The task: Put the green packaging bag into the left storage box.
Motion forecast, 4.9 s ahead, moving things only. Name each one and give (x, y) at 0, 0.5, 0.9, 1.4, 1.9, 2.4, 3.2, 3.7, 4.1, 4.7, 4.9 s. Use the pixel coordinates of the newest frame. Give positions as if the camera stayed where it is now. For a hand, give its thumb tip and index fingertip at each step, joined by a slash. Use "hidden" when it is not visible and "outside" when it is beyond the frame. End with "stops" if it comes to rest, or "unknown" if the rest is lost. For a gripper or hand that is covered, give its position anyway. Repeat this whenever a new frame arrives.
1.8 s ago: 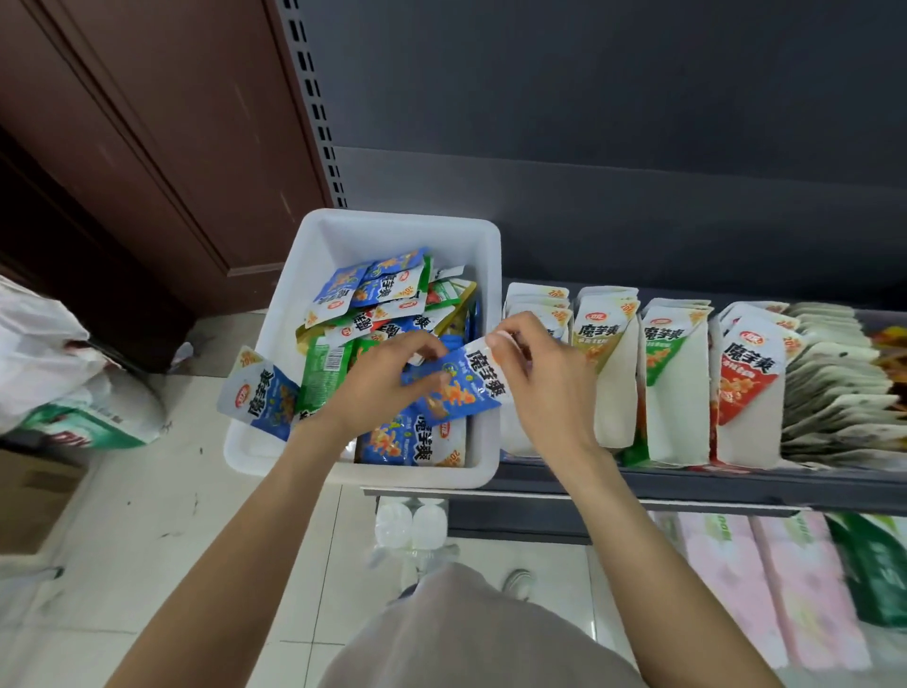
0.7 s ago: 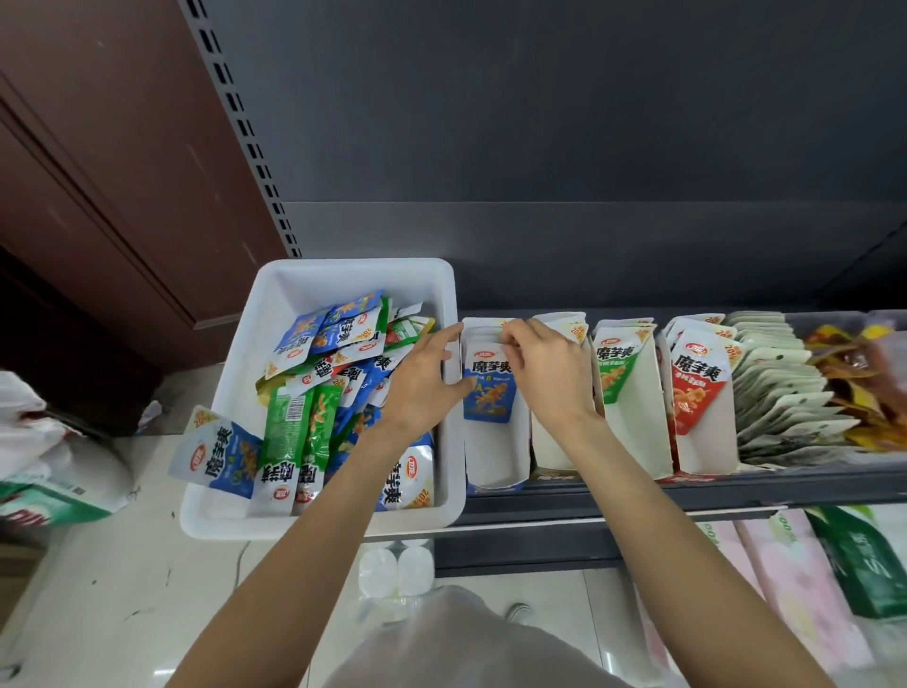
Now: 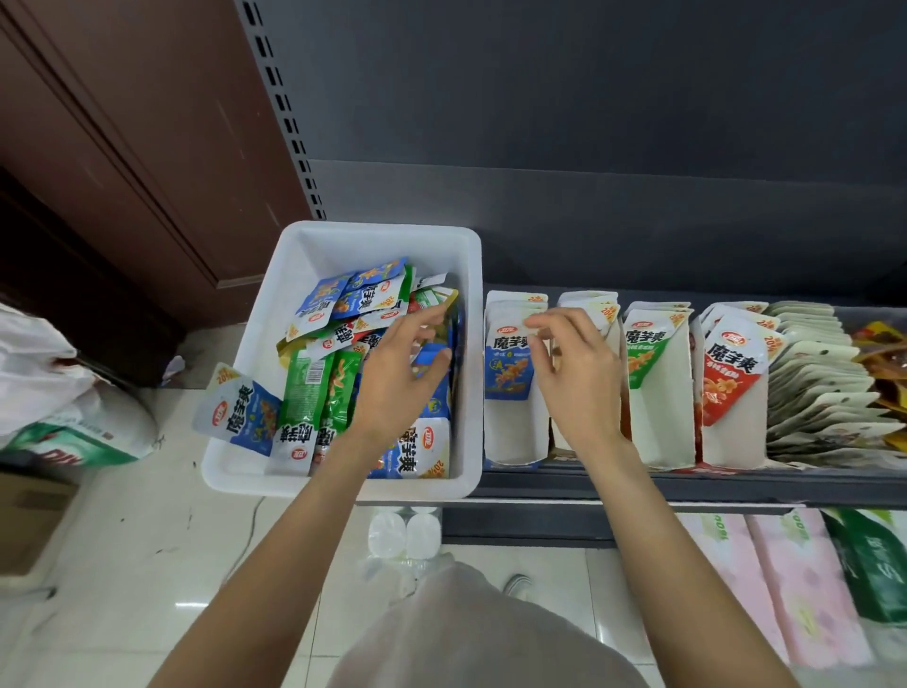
blue snack packet: hidden (414, 391) (419, 382) (576, 328) (512, 370) (513, 350) hidden hidden hidden hidden hidden
blue snack packet: hidden hidden hidden hidden hidden (418, 393) (404, 370) (481, 376) (526, 370) (496, 353) (496, 353)
left hand: (445, 348)/(445, 306) (400, 443)/(404, 393) (404, 380)/(395, 371) (493, 364)/(477, 314) (486, 376)/(473, 320) (397, 375)/(396, 359) (405, 365)/(389, 357) (478, 372)/(452, 369) (502, 366)/(493, 360) (413, 426)/(410, 386) (411, 449)/(409, 381)
right hand: (535, 334)/(530, 324) (419, 425)/(421, 398) (445, 355)/(455, 343) (614, 322)/(621, 318) (539, 340)/(526, 335) (439, 404)/(431, 391) (451, 337)/(454, 311) (507, 339)/(521, 303) (544, 346)/(553, 331) (426, 407)/(427, 388) (409, 444)/(421, 383)

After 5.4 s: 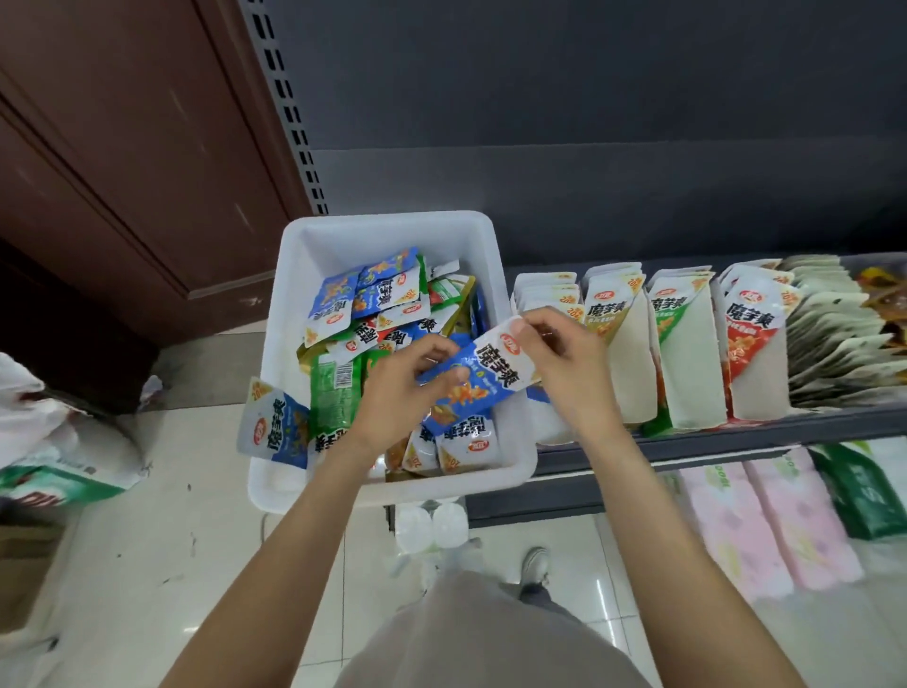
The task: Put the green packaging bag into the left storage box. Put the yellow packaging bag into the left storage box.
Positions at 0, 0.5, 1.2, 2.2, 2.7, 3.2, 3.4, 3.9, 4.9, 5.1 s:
blue snack packet: (478, 376) (612, 344) (553, 355) stops
green snack packet: (335, 400) (335, 400) (335, 400) (366, 406) (395, 338) (815, 325) (789, 318) (693, 323) (671, 305) (671, 305)
green snack packet: (386, 417) (386, 417) (386, 417) (386, 417) (386, 417) (386, 417) (386, 417) (386, 417) (391, 435) (387, 435)
left hand: (468, 371)/(464, 361) (581, 350)/(578, 344) (523, 330)/(521, 314) (337, 407)/(344, 365) (402, 368)/(386, 336) (638, 355)/(640, 330) (675, 358)/(646, 304) (656, 364)/(643, 298) (386, 440)/(359, 378) (376, 432)/(362, 386)
right hand: (511, 324)/(509, 331) (657, 330)/(666, 328) (577, 329)/(587, 312) (389, 395)/(364, 336) (419, 388)/(426, 377) (843, 313)/(848, 303) (798, 295)/(796, 283) (704, 283)/(693, 278) (402, 424)/(380, 381) (393, 431)/(373, 378)

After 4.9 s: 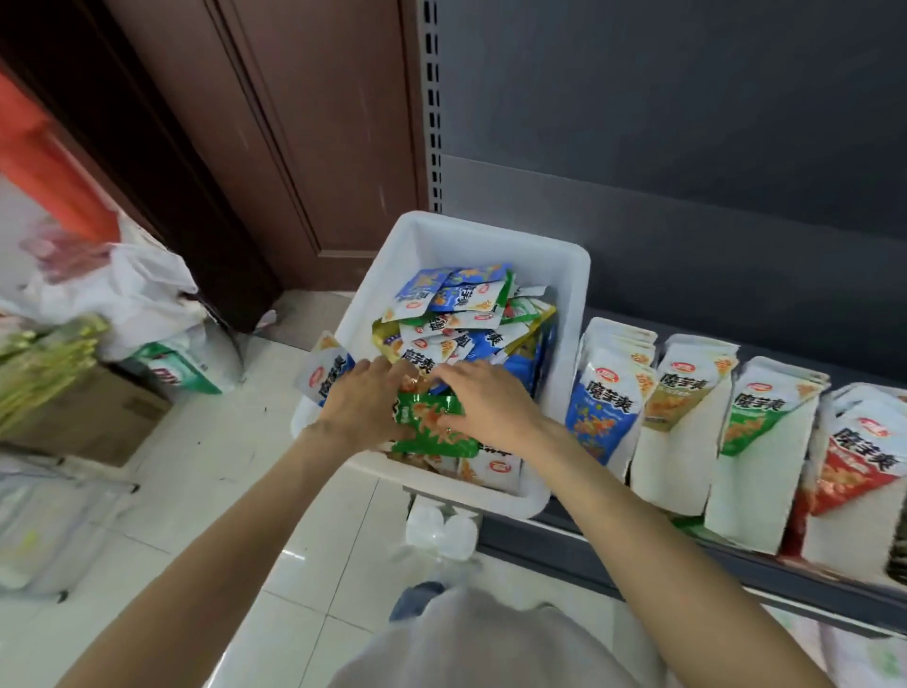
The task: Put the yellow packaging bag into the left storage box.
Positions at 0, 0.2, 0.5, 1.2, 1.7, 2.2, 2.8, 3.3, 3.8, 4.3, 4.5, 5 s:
green snack packet: (422, 424) (420, 422) (466, 367) (835, 462) (787, 434) (762, 412) stops
yellow snack packet: (421, 360) (421, 360) (421, 360) (421, 360) (421, 360) (421, 360) (414, 371) (434, 376) (575, 387) (709, 405) (679, 400) (681, 390)
left hand: (417, 427)/(414, 363) (411, 416)/(414, 371) (406, 333)/(400, 304) (767, 454)/(776, 432) (756, 420)/(756, 413) (735, 388)/(734, 377) (424, 400)/(407, 359) (448, 409)/(438, 363) (570, 409)/(570, 391) (693, 405)/(690, 390) (683, 377)/(685, 370) (603, 371)/(597, 367)
right hand: (434, 417)/(429, 372) (425, 420)/(426, 368) (490, 377)/(497, 363) (894, 446)/outside (828, 418)/(830, 402) (851, 405)/(842, 388) (474, 391)/(452, 355) (454, 363)/(471, 343) (617, 368)/(623, 347) (747, 390)/(748, 374) (705, 394)/(705, 379) (674, 391)/(656, 381)

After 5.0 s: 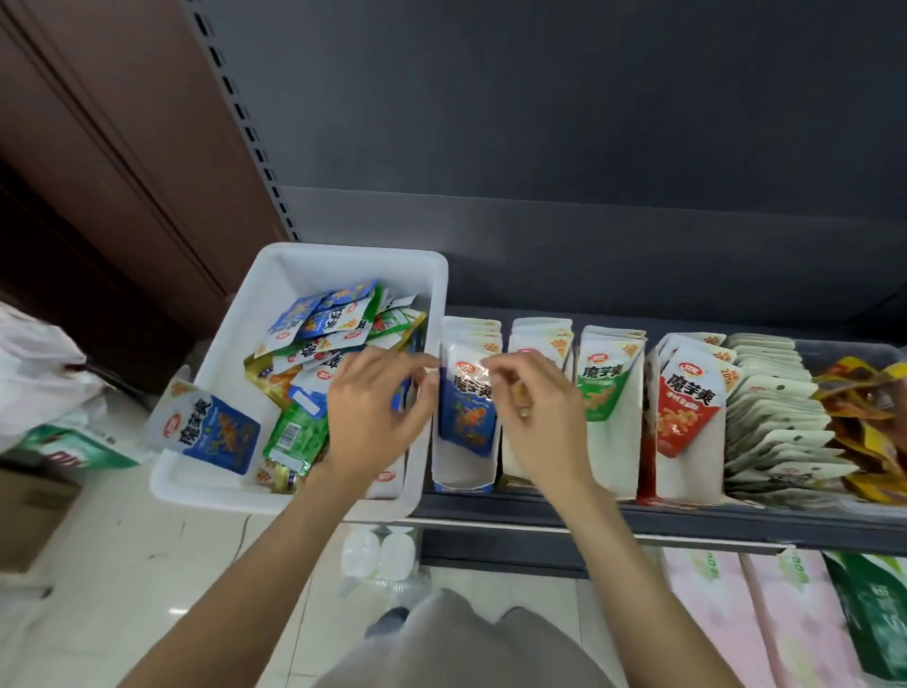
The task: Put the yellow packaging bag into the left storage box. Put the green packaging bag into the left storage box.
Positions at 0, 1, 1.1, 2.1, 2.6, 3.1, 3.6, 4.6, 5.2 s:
green snack packet: (298, 437) (319, 404) (338, 400) (614, 389) (608, 386) (601, 370) stops
green snack packet: hidden hidden hidden (390, 328) (390, 328) (390, 328) (377, 322) (359, 329) (630, 395)
left hand: (430, 365)/(433, 363) (265, 386)/(276, 385) (276, 388)/(302, 399) (595, 374)/(595, 351) (580, 356)/(577, 352) (304, 414)/(299, 386) (349, 350)/(347, 314) (328, 337)/(339, 324) (603, 410)/(599, 395)
right hand: (496, 371)/(485, 366) (335, 373)/(336, 365) (348, 361)/(354, 343) (653, 368)/(648, 360) (659, 358)/(651, 340) (360, 407)/(349, 390) (385, 338)/(388, 311) (411, 361)/(407, 361) (671, 375)/(683, 359)

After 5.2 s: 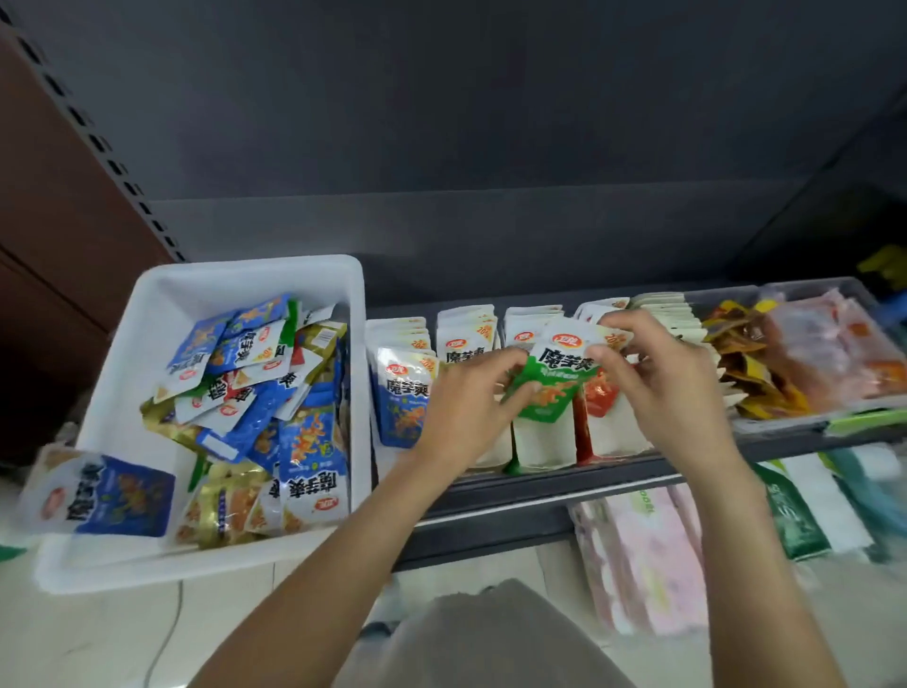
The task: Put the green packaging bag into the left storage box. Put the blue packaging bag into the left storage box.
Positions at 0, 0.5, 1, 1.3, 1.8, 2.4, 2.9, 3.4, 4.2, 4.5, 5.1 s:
green snack packet: (558, 369) (538, 370) (537, 354) (537, 354) (537, 354) (537, 354) (537, 354) hidden hidden hidden hidden
green snack packet: hidden hidden (283, 327) (268, 335) (279, 317) (384, 382) (579, 371) (535, 374) stops
bunch of blue snack packets: (191, 355) (191, 355) (191, 355) (191, 355) (191, 355) (191, 355) (191, 355) (191, 355) (191, 355) (198, 351) (274, 364)
left hand: (536, 387)/(531, 374) (523, 358)/(521, 347) (323, 363)/(328, 354) (238, 399)/(223, 375) (233, 375)/(224, 352) (362, 402)/(365, 388) (537, 388)/(538, 379) (513, 368)/(513, 341) (218, 386)/(191, 358) (202, 375)/(205, 353) (161, 351)/(222, 355)
right hand: (591, 344)/(599, 327) (561, 351)/(563, 343) (455, 337)/(449, 323) (291, 350)/(288, 338) (316, 320)/(313, 302) (417, 349)/(414, 335) (597, 359)/(597, 354) (548, 355)/(552, 333) (266, 361)/(246, 330) (250, 393)/(250, 354) (299, 353)/(296, 368)

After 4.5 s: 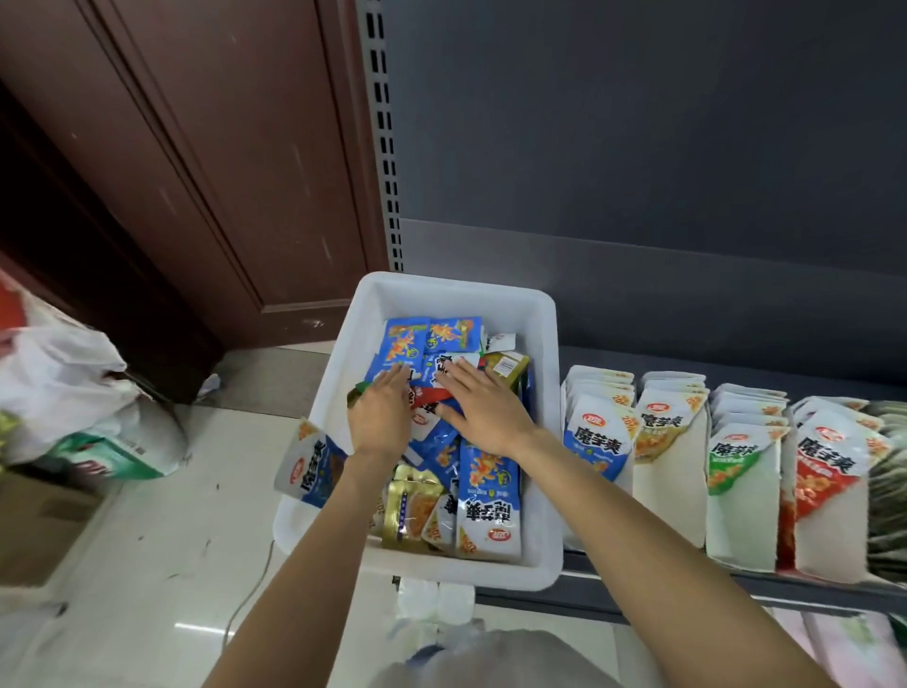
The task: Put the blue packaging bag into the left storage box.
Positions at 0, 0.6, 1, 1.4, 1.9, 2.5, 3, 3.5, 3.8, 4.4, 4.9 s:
bunch of blue snack packets: (400, 355) (512, 395) (636, 429) (630, 459) (601, 480) (601, 480) (601, 480) (601, 480) (601, 480) hidden hidden
blue snack packet: (312, 465) (312, 465) (312, 465) (312, 465) (312, 465) (324, 474) (487, 433) (635, 462) (636, 448) (599, 459) (599, 459)
left hand: (400, 378)/(402, 357) (425, 362)/(465, 374) (587, 449)/(590, 435) (580, 462)/(575, 455) (551, 428)/(546, 407) (302, 456)/(302, 449) (464, 446)/(461, 431) (594, 464)/(603, 428) (599, 449)/(603, 431) (556, 416)/(559, 397) (423, 409)/(418, 381)
right hand: (437, 404)/(438, 366) (527, 387)/(523, 401) (639, 409)/(651, 402) (639, 445)/(642, 436) (636, 444)/(638, 419) (357, 468)/(351, 423) (510, 428)/(525, 411) (664, 466)/(698, 444) (662, 444)/(683, 421) (638, 447)/(656, 419) (474, 404)/(448, 357)

